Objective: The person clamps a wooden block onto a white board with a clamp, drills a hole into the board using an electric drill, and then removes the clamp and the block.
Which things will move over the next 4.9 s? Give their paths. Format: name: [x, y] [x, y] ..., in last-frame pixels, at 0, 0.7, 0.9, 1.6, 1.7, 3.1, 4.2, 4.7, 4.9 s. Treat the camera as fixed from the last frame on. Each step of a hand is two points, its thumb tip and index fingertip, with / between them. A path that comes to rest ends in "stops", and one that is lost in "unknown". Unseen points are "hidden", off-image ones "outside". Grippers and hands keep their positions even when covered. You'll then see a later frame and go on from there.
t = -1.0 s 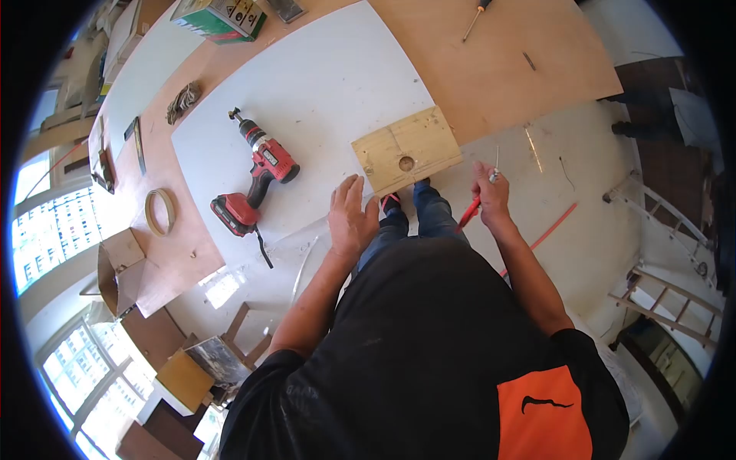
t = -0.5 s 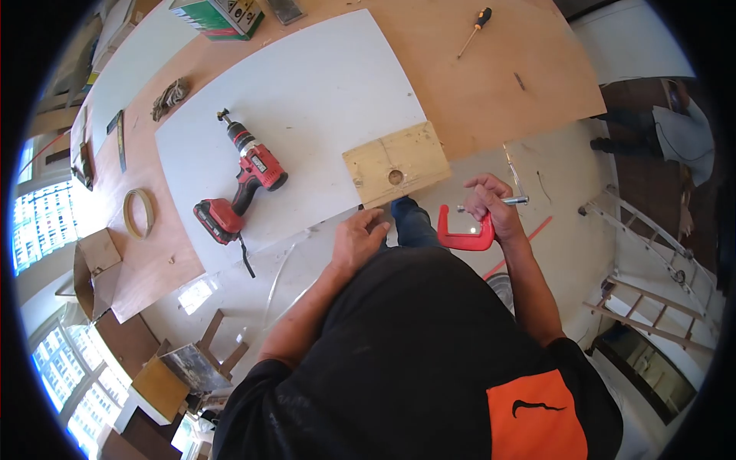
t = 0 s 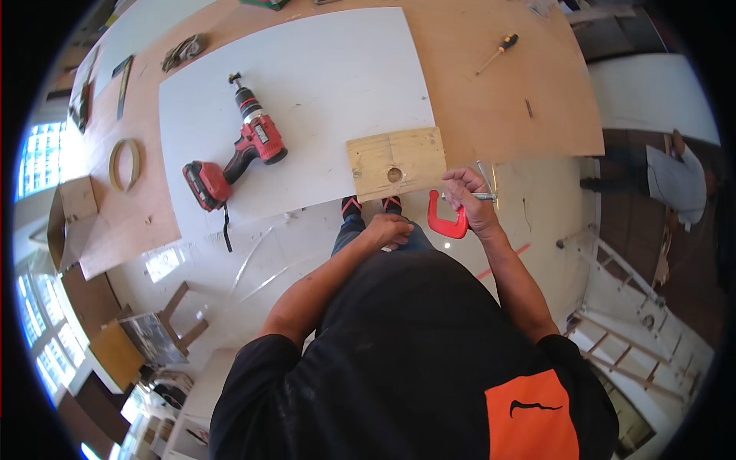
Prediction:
red C-clamp: [449, 222] [450, 208] [448, 204] [437, 192] [437, 192] [448, 204] hidden hidden [438, 172]
left hand: [411, 227]/[410, 226] [426, 204]/[432, 201] [429, 201]/[434, 196] [418, 189]/[420, 181] [419, 190]/[421, 182] [455, 170]/[453, 167] [495, 182]/[457, 182] [459, 173]/[456, 140] [412, 140]/[382, 103]
right hand: [448, 182]/[443, 181] [435, 168]/[432, 171] [434, 172]/[429, 172] [422, 166]/[418, 158] [422, 166]/[418, 158] [427, 176]/[425, 161] [433, 180]/[433, 167] [431, 177]/[434, 173] [435, 173]/[437, 173]

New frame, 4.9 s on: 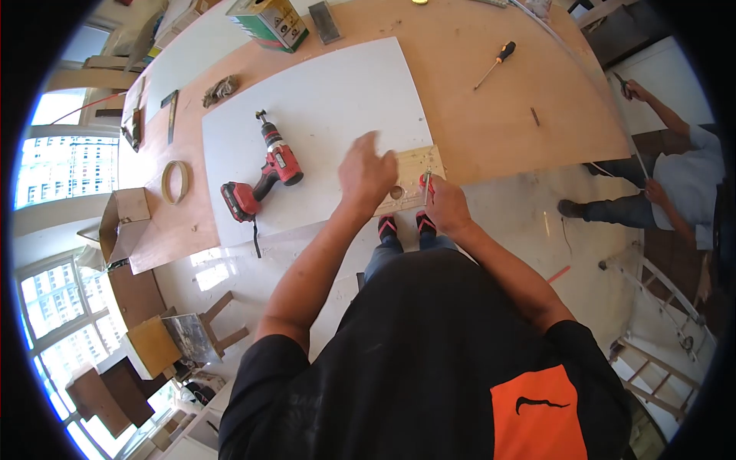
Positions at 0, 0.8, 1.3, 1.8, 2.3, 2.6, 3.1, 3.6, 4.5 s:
wooden block with a hole: [408, 176] [400, 171] [397, 170] [396, 169] [394, 170] [393, 170] [401, 166] stops
left hand: [392, 158]/[365, 128] [394, 190]/[350, 165] [388, 189]/[350, 165] [387, 187]/[349, 163] [388, 188]/[351, 163] [390, 188]/[351, 162] [388, 215]/[380, 160] [387, 204]/[383, 156] [401, 178]/[433, 174]
right hand: [424, 187]/[428, 187] [419, 186]/[424, 184] [422, 187]/[421, 177] [418, 187]/[421, 171] [418, 186]/[423, 174] [419, 187]/[423, 177] [419, 189]/[423, 178] [418, 186]/[422, 175] [420, 194]/[425, 189]

